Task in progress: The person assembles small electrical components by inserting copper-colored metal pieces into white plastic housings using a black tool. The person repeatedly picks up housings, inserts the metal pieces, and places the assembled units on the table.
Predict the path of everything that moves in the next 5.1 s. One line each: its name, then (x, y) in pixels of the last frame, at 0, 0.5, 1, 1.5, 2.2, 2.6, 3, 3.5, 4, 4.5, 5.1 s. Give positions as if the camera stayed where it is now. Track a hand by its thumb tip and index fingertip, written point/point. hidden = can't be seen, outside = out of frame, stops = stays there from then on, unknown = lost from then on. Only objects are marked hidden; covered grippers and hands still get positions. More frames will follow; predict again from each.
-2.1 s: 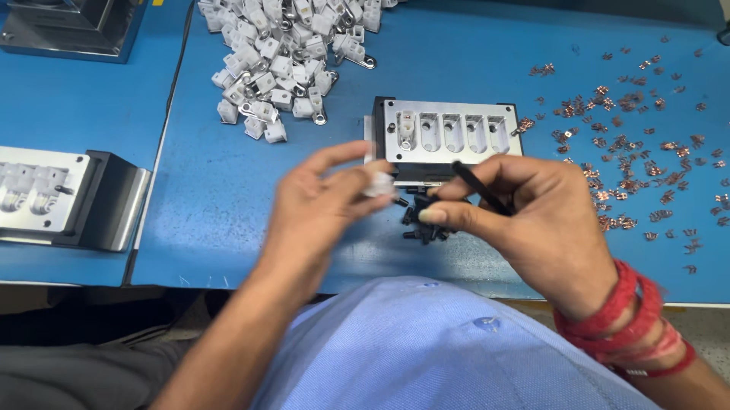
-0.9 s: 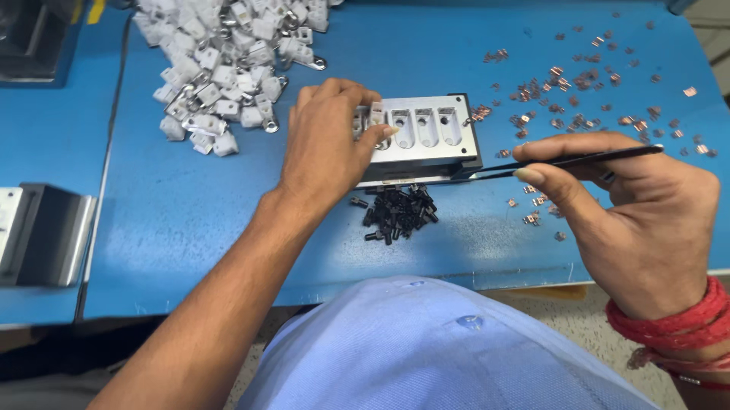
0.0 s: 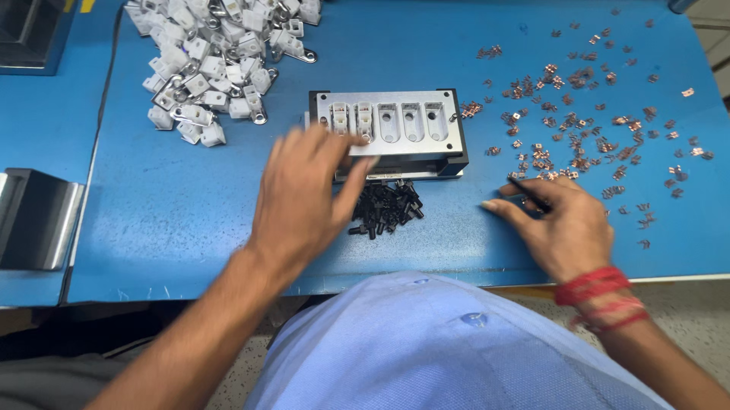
black tweezers: (532, 196) (543, 196) (440, 168) (399, 197) (451, 201) (509, 190) (483, 189) (623, 188) (575, 209) (474, 204) (399, 206)
white plastic housing with metal tab: (212, 134) (212, 134) (212, 134) (212, 134) (391, 176) (412, 192) (396, 178) (377, 121) (390, 116) stops
left hand: (369, 168)/(359, 150) (326, 200)/(318, 190) (370, 146)/(400, 177) (232, 143)/(205, 107) (404, 185)/(406, 156) (424, 210)/(429, 178) (395, 192)/(414, 164) (359, 145)/(349, 122) (363, 222)/(358, 202) (363, 218)/(348, 203) (334, 209)/(337, 191)
right hand: (492, 208)/(517, 193) (505, 216)/(524, 195) (403, 179)/(407, 157) (357, 219)/(360, 198) (440, 210)/(436, 200) (470, 187)/(465, 163) (443, 197)/(441, 169) (586, 194)/(574, 180) (539, 218)/(544, 207) (442, 230)/(442, 210) (368, 238)/(378, 214)

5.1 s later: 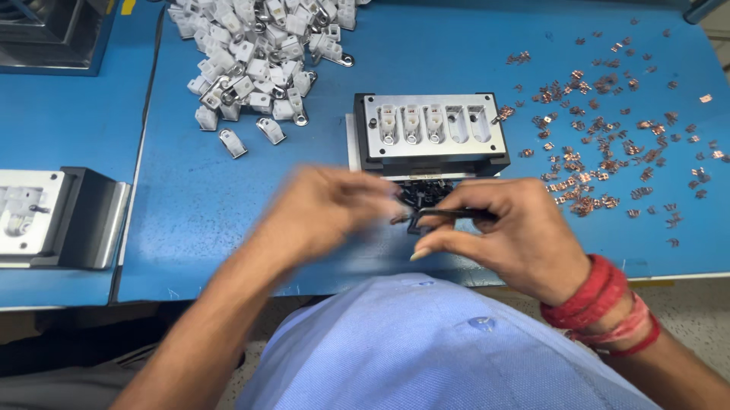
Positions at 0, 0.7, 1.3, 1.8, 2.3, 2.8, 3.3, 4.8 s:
black tweezers: (459, 213) (514, 168) (583, 198) (660, 162) (614, 190) (572, 144) (603, 146) (501, 182)
white plastic housing with metal tab: (270, 130) (449, 193) (456, 204) (447, 122) (459, 126) stops
left hand: (388, 214)/(386, 196) (466, 216)/(467, 180) (483, 221)/(490, 182) (474, 131)/(461, 96) (416, 206)/(401, 187) (416, 230)/(400, 215) (418, 228)/(402, 219) (449, 194)/(445, 197)
right hand: (427, 245)/(436, 221) (469, 196)/(474, 195) (561, 207)/(561, 180) (633, 159)/(645, 140) (599, 173)/(580, 165) (547, 156)/(546, 146) (563, 158)/(566, 145) (459, 215)/(478, 192)

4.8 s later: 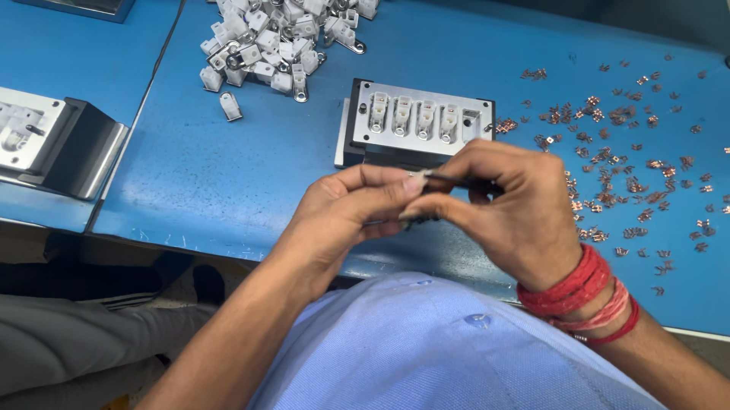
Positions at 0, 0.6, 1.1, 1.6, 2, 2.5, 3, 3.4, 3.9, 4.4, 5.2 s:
black tweezers: (462, 181) (451, 191) (439, 201) (505, 204) (528, 196) (511, 127) (505, 218) (494, 219) (481, 218) (458, 229) (584, 173)
five-slot metal jig plate: (424, 120) (424, 120) (424, 120) (424, 120) (424, 120) (424, 120) (421, 130) (53, 31) hidden hidden hidden
white plastic housing with metal tab: (230, 106) (249, 110) (387, 191) (410, 193) (413, 194) (480, 145) (468, 133) hidden hidden hidden hidden
left hand: (408, 184)/(409, 189) (261, 121)/(245, 101) (390, 207)/(404, 177) (425, 217)/(426, 186) (428, 216)/(434, 184) (406, 205)/(407, 186) (431, 137)/(427, 146) (84, 78)/(52, 67) (66, 129)/(38, 109) (278, 219)/(286, 178) (370, 169)/(340, 116)
right hand: (415, 207)/(438, 188) (394, 221)/(416, 211) (416, 200)/(416, 197) (469, 199)/(469, 179) (483, 207)/(486, 178) (469, 146)/(492, 120) (464, 210)/(489, 183) (467, 227)/(472, 211) (452, 225)/(457, 210) (418, 245)/(464, 205) (579, 188)/(581, 174)

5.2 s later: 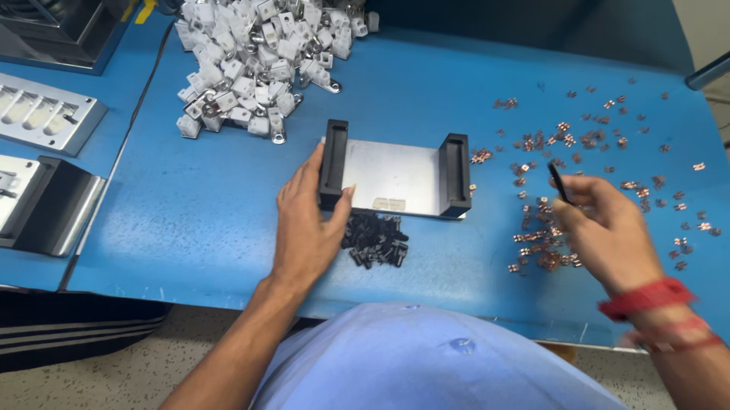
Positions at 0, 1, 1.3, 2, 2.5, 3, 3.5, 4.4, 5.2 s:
black tweezers: (560, 186) (541, 252) (491, 237) (512, 254) (510, 266) (498, 268) (511, 264) (515, 273) (510, 276)
small copper contact clip: hidden hidden hidden (475, 248) (475, 257) (468, 251) (472, 257) (483, 267) (476, 251)
left hand: (350, 188)/(319, 138) (366, 233)/(370, 197) (367, 246)/(374, 232) (469, 244)/(468, 248) (473, 254)/(468, 257) (457, 244)/(460, 253) (462, 251)/(469, 248) (474, 266)/(474, 256) (464, 243)/(470, 243)
right hand: (555, 201)/(559, 186) (530, 264)/(540, 250) (453, 247)/(472, 232) (483, 259)/(488, 240) (480, 270)/(490, 262) (467, 263)/(479, 247) (476, 267)/(481, 254) (483, 278)/(486, 263) (483, 265)/(488, 248)

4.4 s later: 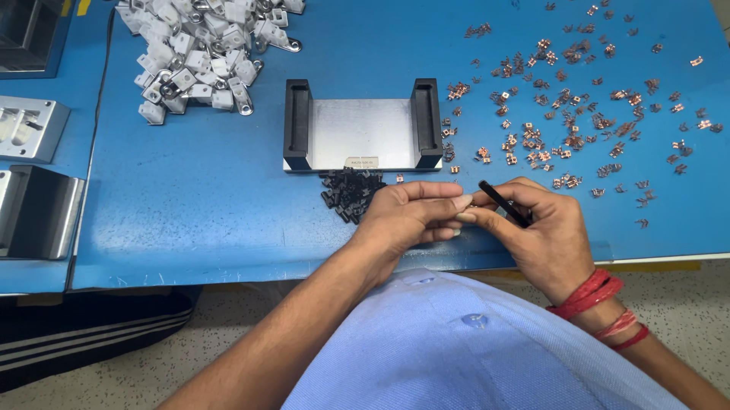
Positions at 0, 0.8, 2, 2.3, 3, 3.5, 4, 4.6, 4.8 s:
black tweezers: (504, 205) (495, 206) (486, 185) (498, 154) (514, 134) (517, 149) (547, 123) (470, 136) (499, 127)
small copper contact clip: (471, 206) (459, 190) hidden hidden hidden hidden hidden hidden hidden
left hand: (459, 205)/(461, 197) (446, 184)/(454, 184) (445, 178)/(436, 166) (452, 181)/(436, 170) (444, 185)/(438, 179) (443, 183)/(439, 179) (440, 181)/(435, 176) (436, 184)/(429, 179) (430, 184)/(426, 179)
right hand: (472, 217)/(473, 202) (466, 202)/(469, 183) (472, 205)/(477, 192) (472, 183)/(473, 161) (489, 155)/(498, 143) (499, 181)/(510, 167) (522, 141)/(521, 128) (455, 160)/(463, 148) (482, 137)/(490, 133)

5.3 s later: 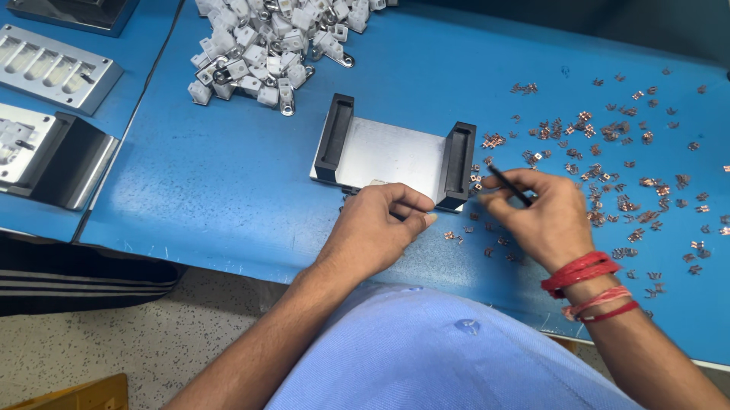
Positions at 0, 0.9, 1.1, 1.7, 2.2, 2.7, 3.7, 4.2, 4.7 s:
black tweezers: (511, 187) (506, 200) (516, 195) (530, 213) (530, 200) (483, 236) (486, 240) (485, 185) (490, 190)
left hand: (429, 220)/(427, 214) (478, 192)/(476, 195) (479, 194)/(476, 196) (476, 206)/(476, 202) (467, 234)/(461, 237) (454, 232)/(448, 251) (401, 220)/(393, 209) (429, 180)/(441, 191) (423, 180)/(437, 196)
right hand: (484, 200)/(490, 183) (483, 209)/(481, 191) (487, 214)/(489, 184) (492, 213)/(487, 198) (503, 210)/(504, 194) (460, 251)/(456, 229) (458, 260)/(456, 244) (453, 191)/(454, 172) (452, 193)/(457, 169)

